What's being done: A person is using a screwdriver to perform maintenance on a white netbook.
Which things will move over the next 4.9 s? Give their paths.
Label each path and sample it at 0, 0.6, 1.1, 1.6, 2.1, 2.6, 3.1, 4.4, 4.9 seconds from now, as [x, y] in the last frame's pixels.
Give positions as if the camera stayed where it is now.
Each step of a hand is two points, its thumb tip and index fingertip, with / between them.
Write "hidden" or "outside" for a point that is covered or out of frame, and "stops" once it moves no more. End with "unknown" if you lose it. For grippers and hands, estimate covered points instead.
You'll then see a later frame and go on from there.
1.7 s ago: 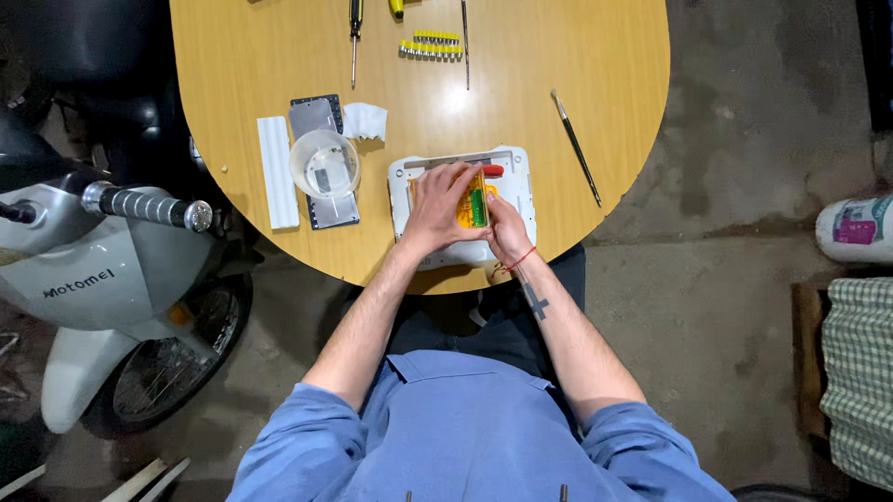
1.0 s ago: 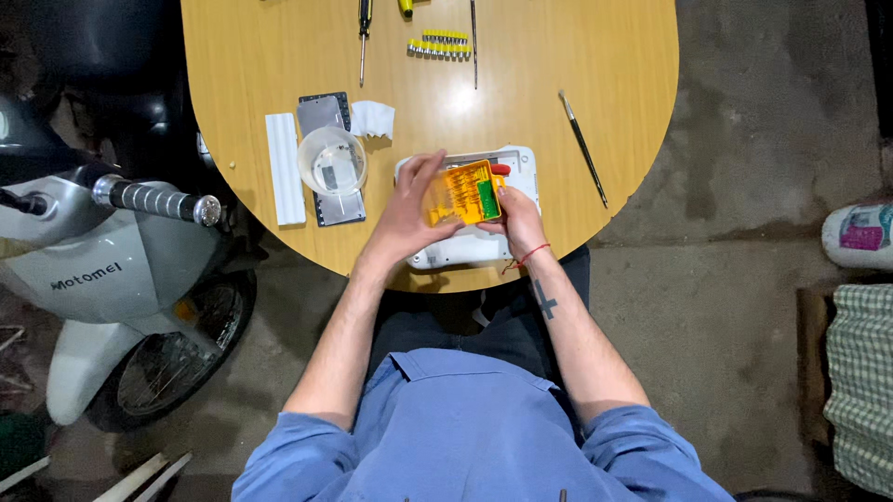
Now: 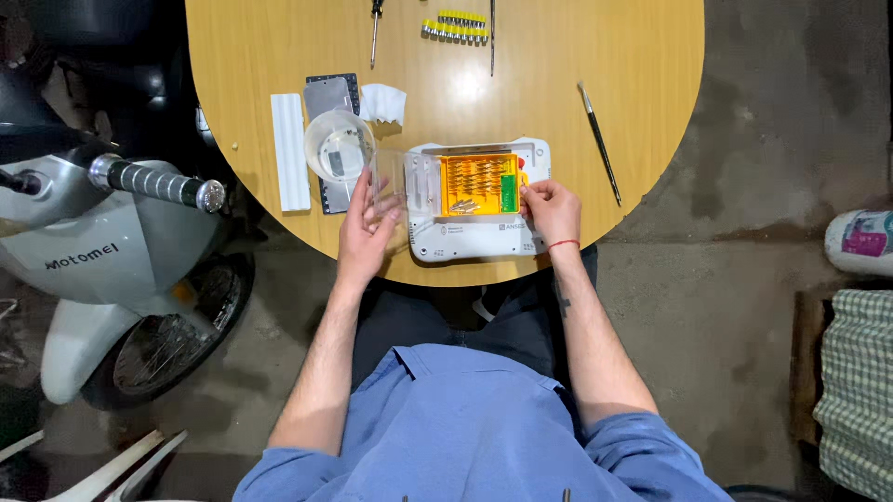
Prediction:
left hand: [397, 214]/[364, 169] [407, 208]/[362, 164] [422, 222]/[376, 178] [446, 225]/[415, 184] stops
right hand: [522, 191]/[523, 193] [521, 194]/[528, 192] [527, 189]/[530, 188] [485, 202]/[480, 199] [489, 199]/[486, 199] [490, 208]/[485, 205] [487, 211]/[488, 202] [473, 210]/[475, 198] [468, 209]/[469, 191]

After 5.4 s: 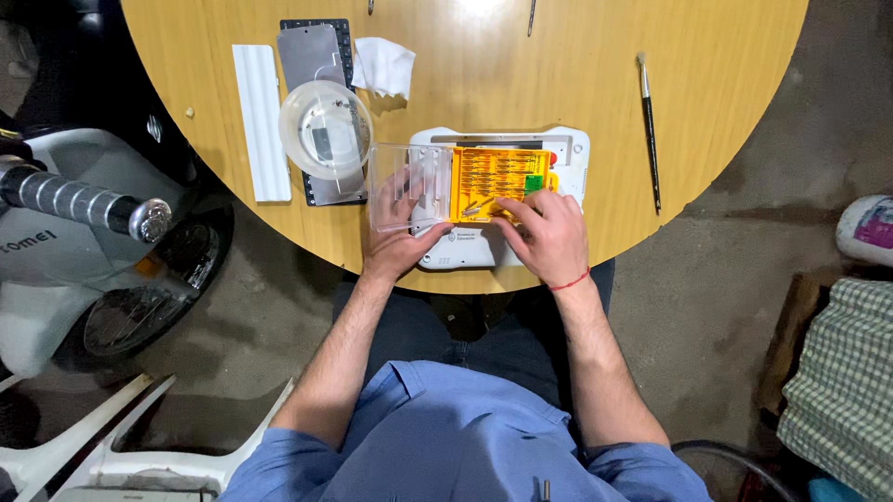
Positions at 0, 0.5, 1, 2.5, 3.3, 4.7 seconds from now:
small metal screwdriver bit: hidden hidden hidden hidden [483, 204] [525, 193]
right hand: [497, 219]/[499, 204] [491, 220]/[490, 209] [505, 230]/[490, 220] [506, 218]/[494, 208] [501, 206]/[496, 209] [524, 198]/[531, 177]

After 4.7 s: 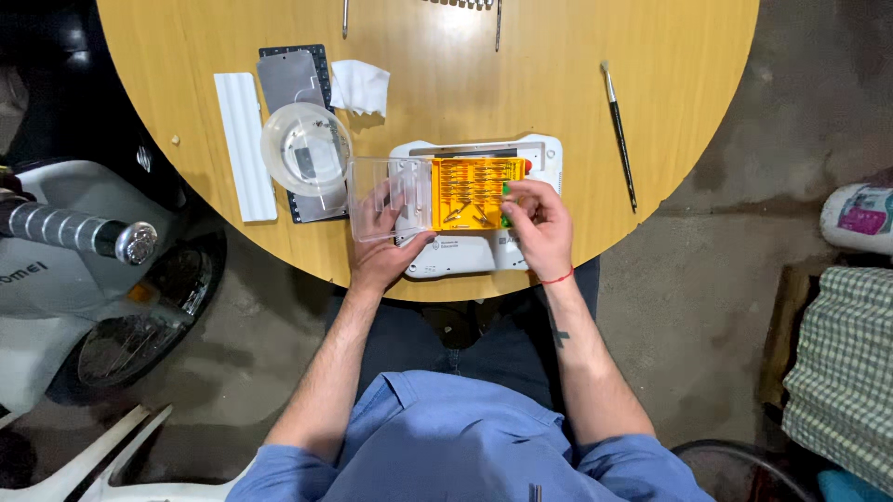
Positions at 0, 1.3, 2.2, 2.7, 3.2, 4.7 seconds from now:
small metal screwdriver bit: [504, 198] [525, 199] [517, 200] [514, 202] [512, 202] hidden
left hand: [437, 238]/[408, 191] [438, 234]/[407, 194] [437, 238]/[407, 194] [438, 238]/[408, 193] [436, 238]/[408, 193] [425, 241]/[388, 185]
right hand: [503, 203]/[508, 183] [524, 199]/[526, 194] [522, 200]/[520, 199] stops

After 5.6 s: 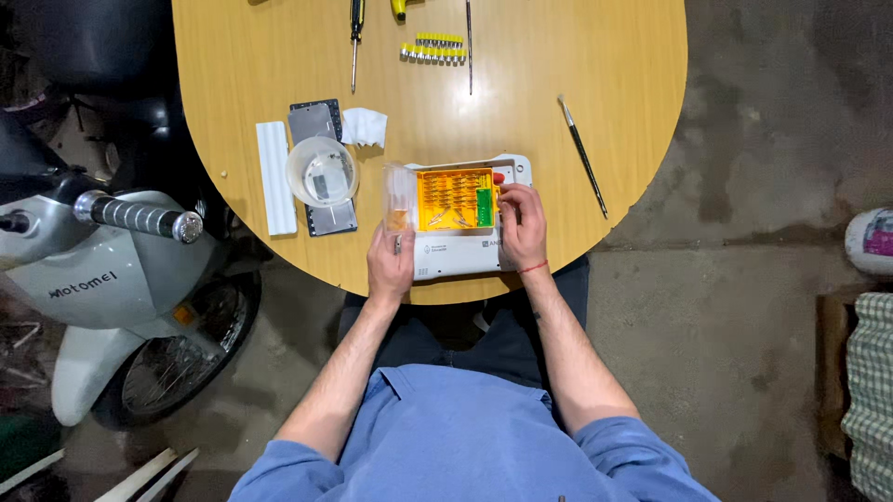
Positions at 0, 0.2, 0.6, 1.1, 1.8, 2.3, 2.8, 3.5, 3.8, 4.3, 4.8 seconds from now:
orange bit case with clear lid: [452, 199] [455, 200] [454, 202] [459, 203] [455, 138] [463, 115] [451, 118] stops
red and orange screwdriver: [498, 179] [498, 179] [498, 179] [498, 179] [498, 179] [498, 179] [498, 179] [498, 179] [498, 179] [471, 183] [470, 185]
left hand: [409, 234]/[405, 216] [426, 233]/[413, 199] [466, 235]/[453, 201] [463, 235]/[452, 200] [457, 175]/[446, 125] [465, 153]/[458, 104] [452, 146]/[455, 127] [449, 221]/[449, 209] [443, 217]/[443, 215] [440, 217]/[438, 216] [437, 201]/[430, 181]
right hand: [503, 200]/[500, 197] [508, 199]/[504, 196] [511, 200]/[509, 198] [506, 201]/[503, 199] [539, 192]/[538, 193] [534, 193]/[535, 195] [536, 193]/[535, 192] [461, 215]/[465, 203] [459, 214]/[458, 202] [481, 186]/[479, 178] [479, 187]/[475, 181]

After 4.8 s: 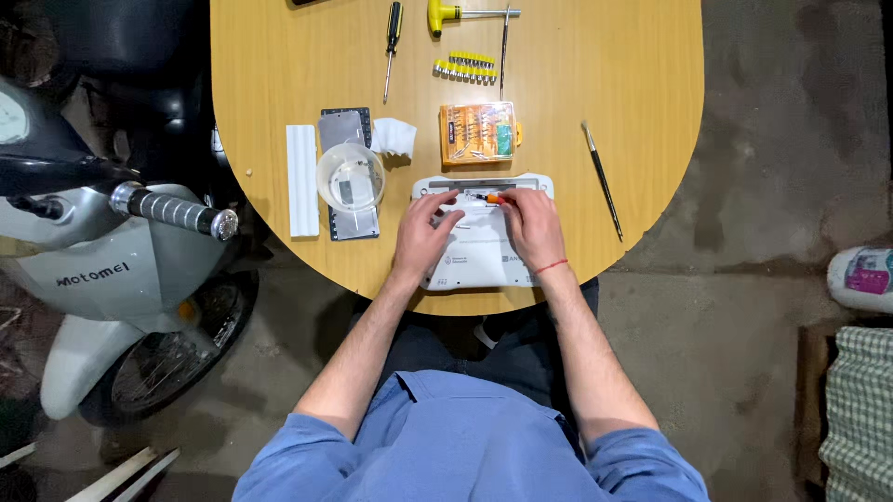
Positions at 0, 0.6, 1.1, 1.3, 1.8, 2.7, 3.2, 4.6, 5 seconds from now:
red and orange screwdriver: [495, 199] [490, 220] [490, 221] [487, 219] [480, 221] [483, 231] [470, 233] [470, 225] [471, 224]
small metal screwdriver bit: [471, 222] [478, 213] [477, 215] [474, 213] [460, 208] [463, 223] hidden [462, 214] [459, 213]
left hand: [464, 213]/[457, 193] [481, 214]/[480, 206] [478, 213]/[479, 209] [472, 212]/[474, 209] [454, 202]/[458, 201] [458, 219]/[459, 226] [459, 209]/[471, 216] [459, 208]/[462, 207] [458, 206]/[461, 206]
right hand: [503, 202]/[499, 196] [490, 224]/[486, 215] [492, 226]/[489, 216] [490, 224]/[486, 215] [488, 224]/[477, 217] [480, 229]/[474, 225] [474, 234]/[463, 238] [474, 226]/[466, 220] [470, 228]/[465, 218]

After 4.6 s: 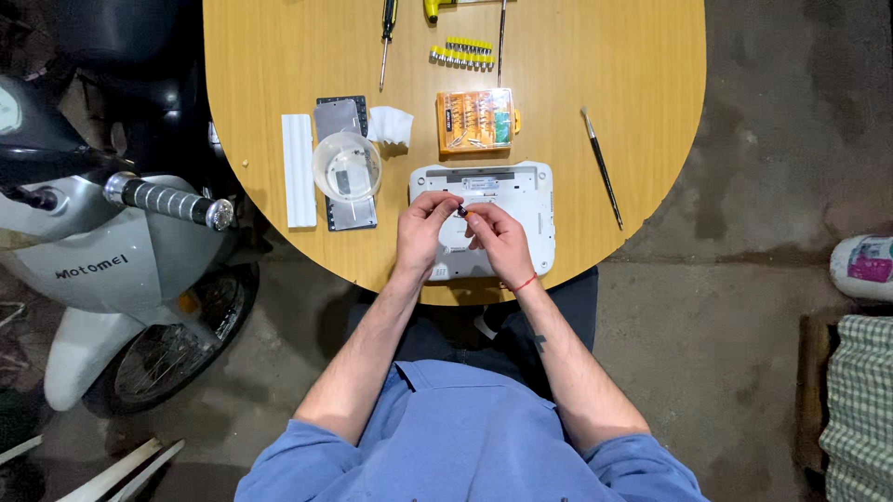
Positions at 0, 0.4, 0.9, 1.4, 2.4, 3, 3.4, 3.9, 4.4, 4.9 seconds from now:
red and orange screwdriver: [467, 215] [469, 214] [474, 217] [486, 219] [488, 220] [469, 221] [457, 234] [453, 247] [437, 220] [435, 215]
small metal screwdriver bit: [459, 204] [456, 203] [455, 203] [461, 208] [459, 212] [466, 223] [470, 230] [467, 245] [460, 224] [482, 177]
left hand: [456, 198]/[459, 197] [455, 196]/[458, 196] [452, 196]/[455, 194] [460, 204]/[461, 203] [452, 205]/[452, 208] [470, 232]/[477, 201] [463, 234]/[462, 230] [465, 247]/[463, 243] [442, 219]/[452, 214] [442, 222]/[442, 196]
right hand: [471, 216]/[463, 210] [467, 218]/[462, 208] [468, 219]/[465, 205] [469, 217]/[473, 204] [474, 221]/[475, 209] [480, 221]/[480, 213] [473, 229]/[472, 229] [468, 245]/[477, 253] [476, 229]/[467, 226] [481, 181]/[480, 171]

